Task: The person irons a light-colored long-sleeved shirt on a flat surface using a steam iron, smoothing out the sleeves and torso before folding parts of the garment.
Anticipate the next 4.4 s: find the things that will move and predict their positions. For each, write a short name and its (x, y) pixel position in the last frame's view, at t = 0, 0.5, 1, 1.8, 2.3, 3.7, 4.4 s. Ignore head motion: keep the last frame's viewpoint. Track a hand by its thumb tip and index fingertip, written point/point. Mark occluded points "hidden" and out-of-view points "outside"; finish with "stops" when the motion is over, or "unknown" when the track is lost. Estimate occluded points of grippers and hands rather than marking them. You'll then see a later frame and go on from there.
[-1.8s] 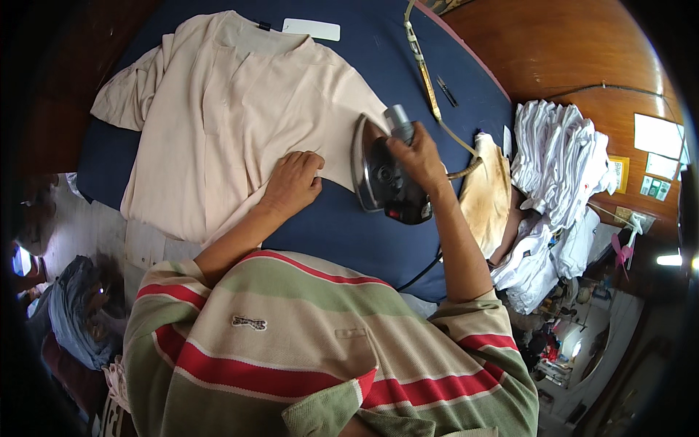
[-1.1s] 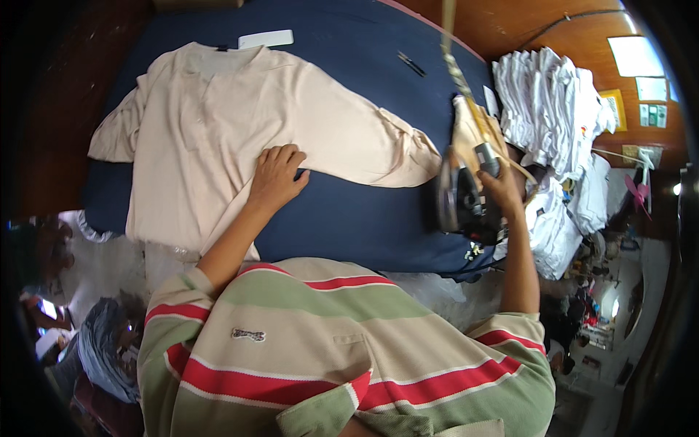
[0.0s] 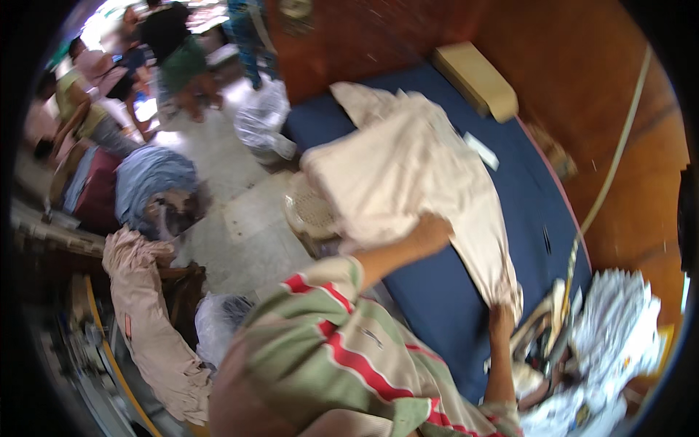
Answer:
cream long-sleeved shirt: (410, 175) (401, 176) (404, 183) (420, 170) (421, 165) (418, 174) (420, 198)
left hand: (446, 237)/(446, 238) (434, 242)/(443, 236) (360, 151)/(353, 138) (387, 175)/(388, 178) (392, 179)/(396, 184) (377, 182)/(386, 174) (428, 143)/(425, 125)
right hand: (493, 307)/(496, 306) (498, 268)/(501, 263) (391, 161)/(390, 148) (390, 165)/(388, 177) (406, 187)/(400, 185) (371, 212)/(374, 195) (377, 248)/(379, 226)

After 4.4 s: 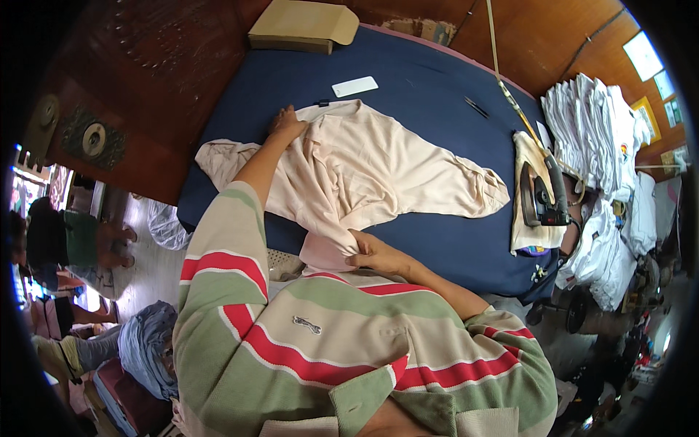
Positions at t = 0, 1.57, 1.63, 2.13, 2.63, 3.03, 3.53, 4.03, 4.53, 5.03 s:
cream long-sleeved shirt: (344, 175) (352, 157) (353, 154) (370, 148) (370, 148) (370, 148) (370, 148) (370, 148) (364, 124) (369, 123)
left hand: (309, 121)/(293, 107) (277, 191)/(270, 177) (279, 196)/(272, 180) (352, 268)/(359, 257) (395, 359)/(398, 358) (398, 373)/(399, 371) (408, 346)/(412, 347) (368, 256)/(367, 235) (305, 170)/(301, 164) (307, 127)/(300, 125)
right hand: (349, 259)/(333, 239) (457, 258)/(456, 248) (459, 265)/(458, 257) (458, 291)/(458, 285) (471, 329)/(469, 322) (455, 346)/(452, 341) (464, 336)/(462, 326) outside (463, 151)/(464, 152) (435, 205)/(443, 196)

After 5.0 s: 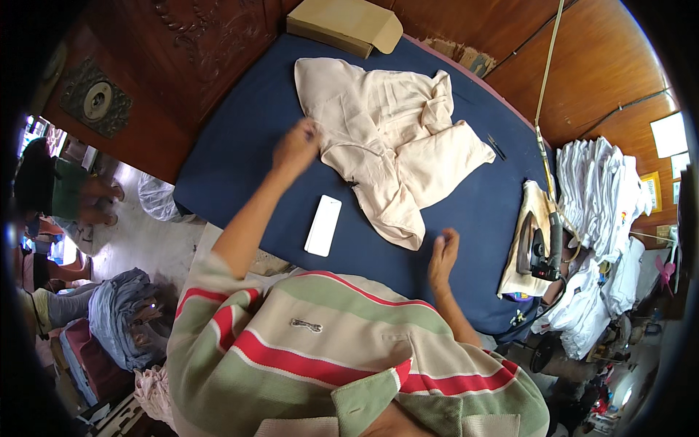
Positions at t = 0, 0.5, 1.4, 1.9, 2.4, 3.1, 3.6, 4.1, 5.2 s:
cream long-sleeved shirt: (388, 142) (426, 123) (349, 144) (347, 156) (349, 164) (351, 153) (340, 177) (335, 191) (384, 297)
left hand: (323, 133)/(315, 128) (309, 17)/(322, 15) (316, 212)/(314, 182) (327, 204)/(337, 187) (235, 151)/(214, 148) (254, 206)/(240, 189) (247, 264)/(232, 251) (208, 197)/(211, 187) unknown
right hand: (435, 238)/(444, 229) (509, 161)/(507, 150) (473, 207)/(477, 197) (485, 230)/(485, 224) (492, 269)/(492, 267) (431, 144)/(435, 132) (429, 147)/(433, 146) (319, 125)/(311, 112) (610, 286)/(602, 264)

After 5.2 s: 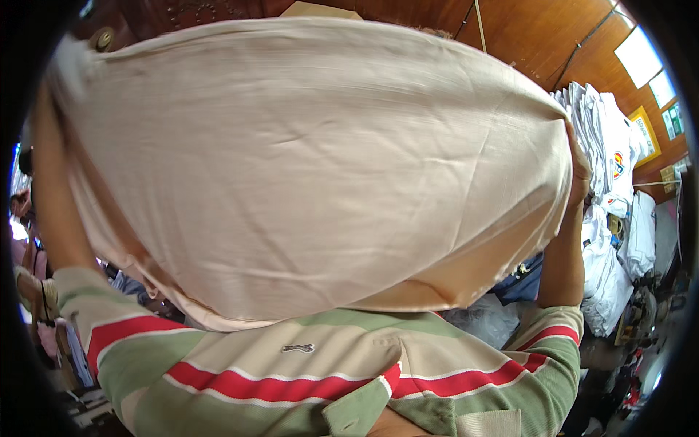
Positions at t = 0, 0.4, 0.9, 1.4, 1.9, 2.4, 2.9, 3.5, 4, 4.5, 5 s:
cream long-sleeved shirt: (317, 169) (335, 127) (347, 147) (348, 154) (339, 133) (334, 164) (336, 163) (331, 164) (330, 153) (349, 146) (370, 143)
small black thread snips: (463, 105) (463, 105) (463, 105) (485, 119) (494, 119) stops
right hand: (567, 127)/(540, 105) (474, 110)/(473, 113) (462, 131)/(464, 122) (492, 127)/(495, 124) (465, 139)/(466, 137) (436, 204)/(447, 214) (462, 214)/(468, 209) (466, 249)/(464, 239) (450, 145)/(453, 139) (472, 137)/(479, 139) (476, 134)/(483, 132)

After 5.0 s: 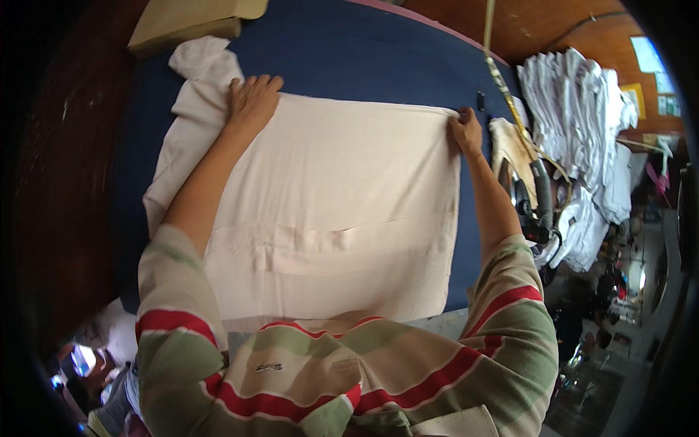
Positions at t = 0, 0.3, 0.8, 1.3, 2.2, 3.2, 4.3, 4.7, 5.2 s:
cream long-sleeved shirt: (333, 208) (319, 203) (319, 203) (319, 203) (319, 203) (313, 205) (295, 236) stops
small black thread snips: (481, 99) (480, 100) (474, 94) (321, 100) (329, 97) (466, 102) stops
left hand: (275, 94)/(276, 86) (288, 97)/(291, 83) (306, 97)/(300, 98) (306, 84)/(301, 88) (306, 85)/(300, 89) (243, 82)/(248, 68) (234, 227)/(220, 199) (221, 226)/(197, 208) outside
right hand: (455, 116)/(462, 110) (471, 106)/(482, 99) (479, 108)/(476, 101) (332, 106)/(340, 109) (333, 101)/(339, 107) (452, 111)/(458, 109) (422, 205)/(435, 179) (466, 186)/(474, 175) (534, 174)/(541, 168)

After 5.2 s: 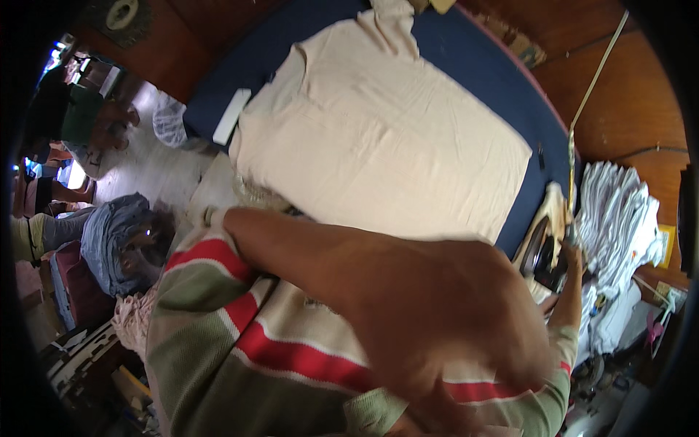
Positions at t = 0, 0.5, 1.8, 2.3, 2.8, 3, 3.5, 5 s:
cream long-sleeved shirt: (382, 147) (382, 147) (365, 139) (361, 131) (342, 130) stops
steam iron: (548, 253) (511, 198) (347, 47) (347, 40) (314, 52) (308, 55) (318, 69) (355, 65)
left hand: (468, 408)/(498, 363) (312, 56)/(301, 38) (298, 51)/(292, 50) (294, 48)/(288, 48) (251, 99)/(241, 92) (249, 123)/(240, 113) (240, 123)/(234, 117) (296, 57)/(293, 50)
right hand: (560, 244)/(567, 245) (521, 190)/(534, 176) (333, 26)/(355, 24) (331, 20)/(351, 19) (296, 36)/(318, 33) (291, 41)/(314, 35) (315, 66)/(324, 50) (344, 46)/(369, 44)

